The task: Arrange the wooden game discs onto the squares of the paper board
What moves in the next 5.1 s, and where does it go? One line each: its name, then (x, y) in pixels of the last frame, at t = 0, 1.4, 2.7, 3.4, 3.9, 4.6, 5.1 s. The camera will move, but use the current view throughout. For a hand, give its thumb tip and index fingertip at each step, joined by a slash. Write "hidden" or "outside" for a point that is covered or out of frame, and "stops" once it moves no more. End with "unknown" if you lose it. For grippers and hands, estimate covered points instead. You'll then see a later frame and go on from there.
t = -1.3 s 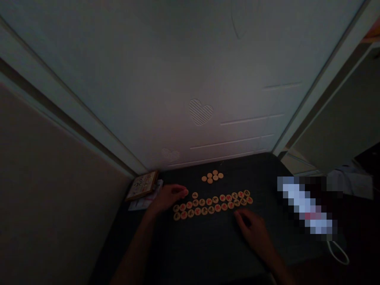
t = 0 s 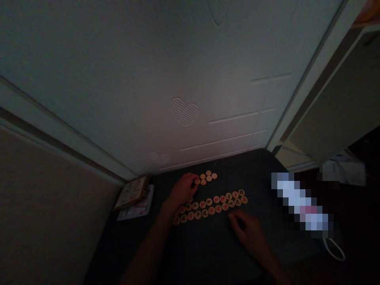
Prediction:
round wooden game disc: (197, 181) (197, 196) stops
round wooden game disc: (203, 182) (203, 182) (201, 183) (198, 191) (207, 228) (204, 232) (207, 235)
left hand: (198, 186)/(200, 180) (198, 195)/(199, 194) (163, 208)/(166, 205) (160, 210)/(164, 207) (204, 234)/(206, 226) (204, 236)/(205, 228) (203, 236)/(207, 233)
right hand: (231, 217)/(228, 221) (231, 218)/(228, 220) (202, 187)/(201, 188) (197, 195)/(196, 190) (208, 229)/(206, 224) (208, 237)/(206, 233) (209, 245)/(204, 238)

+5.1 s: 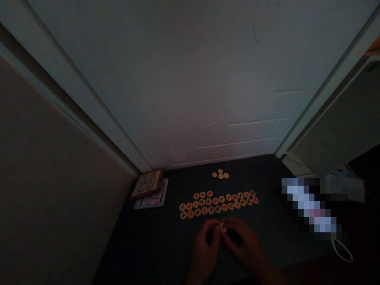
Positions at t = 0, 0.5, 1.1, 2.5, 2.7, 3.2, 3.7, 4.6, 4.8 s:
round wooden game disc: (223, 227) (218, 190) (215, 192) stops
round wooden game disc: (226, 175) (226, 175) (226, 175) (224, 222) (222, 224) (223, 224) (223, 225) (223, 189) (221, 190)
right hand: (225, 236)/(220, 229) (219, 193)/(217, 193) (215, 193)/(215, 194) (226, 222)/(225, 221) (225, 224)/(223, 223) (227, 224)/(225, 223) (229, 227)/(227, 226) (222, 188)/(223, 188) (221, 190)/(221, 191)

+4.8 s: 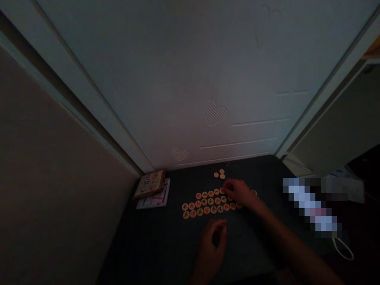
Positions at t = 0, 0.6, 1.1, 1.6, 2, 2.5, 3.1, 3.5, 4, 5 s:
round wooden game disc: (223, 177) (223, 177) (230, 203) (227, 225) (228, 226) (233, 186) (228, 189) stops
round wooden game disc: (216, 175) (216, 175) (216, 175) (216, 175) (216, 175) (216, 175) (216, 175) (216, 175) (217, 174) (231, 220)
left hand: (225, 229)/(227, 223) (224, 229)/(227, 225) (225, 229)/(227, 224) (228, 229)/(227, 223) (226, 228)/(227, 226) (225, 229)/(225, 224) (225, 229)/(226, 225) (225, 216)/(227, 213) (222, 177)/(222, 172) (234, 217)/(235, 215)
right hand: (223, 190)/(223, 191) (222, 179)/(223, 179) (232, 204)/(232, 202) (232, 222)/(228, 223) (230, 228)/(226, 225) (233, 185)/(232, 184) (230, 187)/(230, 188) (249, 205)/(245, 201) (255, 210)/(249, 208) (237, 227)/(232, 219)

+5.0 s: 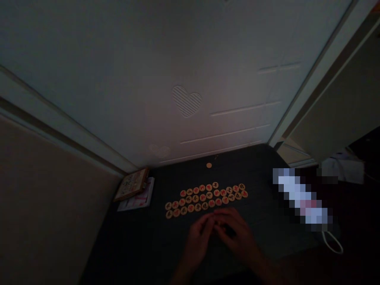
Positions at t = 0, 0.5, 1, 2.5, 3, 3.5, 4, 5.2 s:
round wooden game disc: (214, 219) (217, 218) (218, 218) (221, 184) stops
round wooden game disc: (209, 165) (209, 165) (209, 165) (209, 165) (209, 165) (208, 167) (213, 185) (225, 215)
left hand: (215, 218)/(219, 213) (214, 218)/(215, 215) (214, 220)/(215, 217) (215, 222)/(217, 221) (210, 167)/(212, 162) (209, 171)/(213, 168) (210, 183)/(215, 179) (221, 225)/(223, 217)
right hand: (218, 228)/(213, 220) (220, 228)/(216, 223) (220, 227)/(217, 222) (228, 207)/(224, 207) (232, 214)/(229, 219) (233, 212)/(230, 217) (232, 213)/(230, 218) (228, 218)/(226, 216)

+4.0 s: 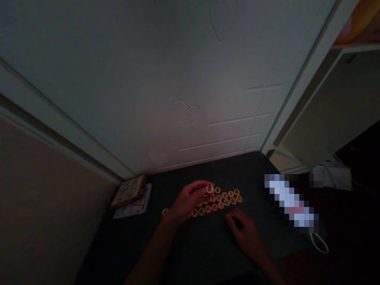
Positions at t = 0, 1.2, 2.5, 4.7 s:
round wooden game disc: (210, 189) (221, 219) (223, 189) (223, 189)
left hand: (207, 187)/(211, 184) (217, 229)/(219, 221) (186, 233)/(187, 227) (145, 191)/(136, 183)
right hand: (228, 216)/(226, 222) (224, 222)/(222, 220) (240, 195)/(238, 189) (248, 207)/(246, 204)

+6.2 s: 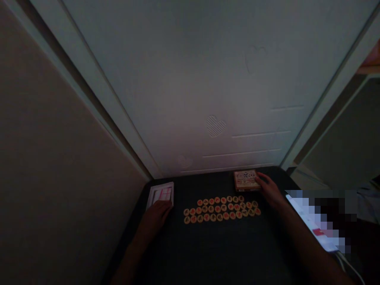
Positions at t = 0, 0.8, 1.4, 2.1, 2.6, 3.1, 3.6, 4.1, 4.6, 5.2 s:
white box tray with folded paper board: (161, 196) (213, 196) (219, 206) (225, 223) (225, 237) (228, 242) stops
left hand: (171, 209)/(174, 207) (218, 221)/(228, 217) (204, 209)/(198, 198) (220, 223)/(218, 216) (220, 219)/(218, 222) (221, 224)/(220, 221) (217, 281)/(211, 229) (216, 281)/(212, 234) (215, 274)/(212, 238) (180, 227)/(181, 220)
right hand: (255, 176)/(255, 173) (237, 199)/(234, 184) (234, 209)/(234, 191) (230, 221)/(227, 211) (232, 226)/(227, 226) (234, 233)/(231, 226) (235, 241)/(238, 223) (240, 274)/(237, 238) (240, 268)/(238, 236) (263, 220)/(260, 209)

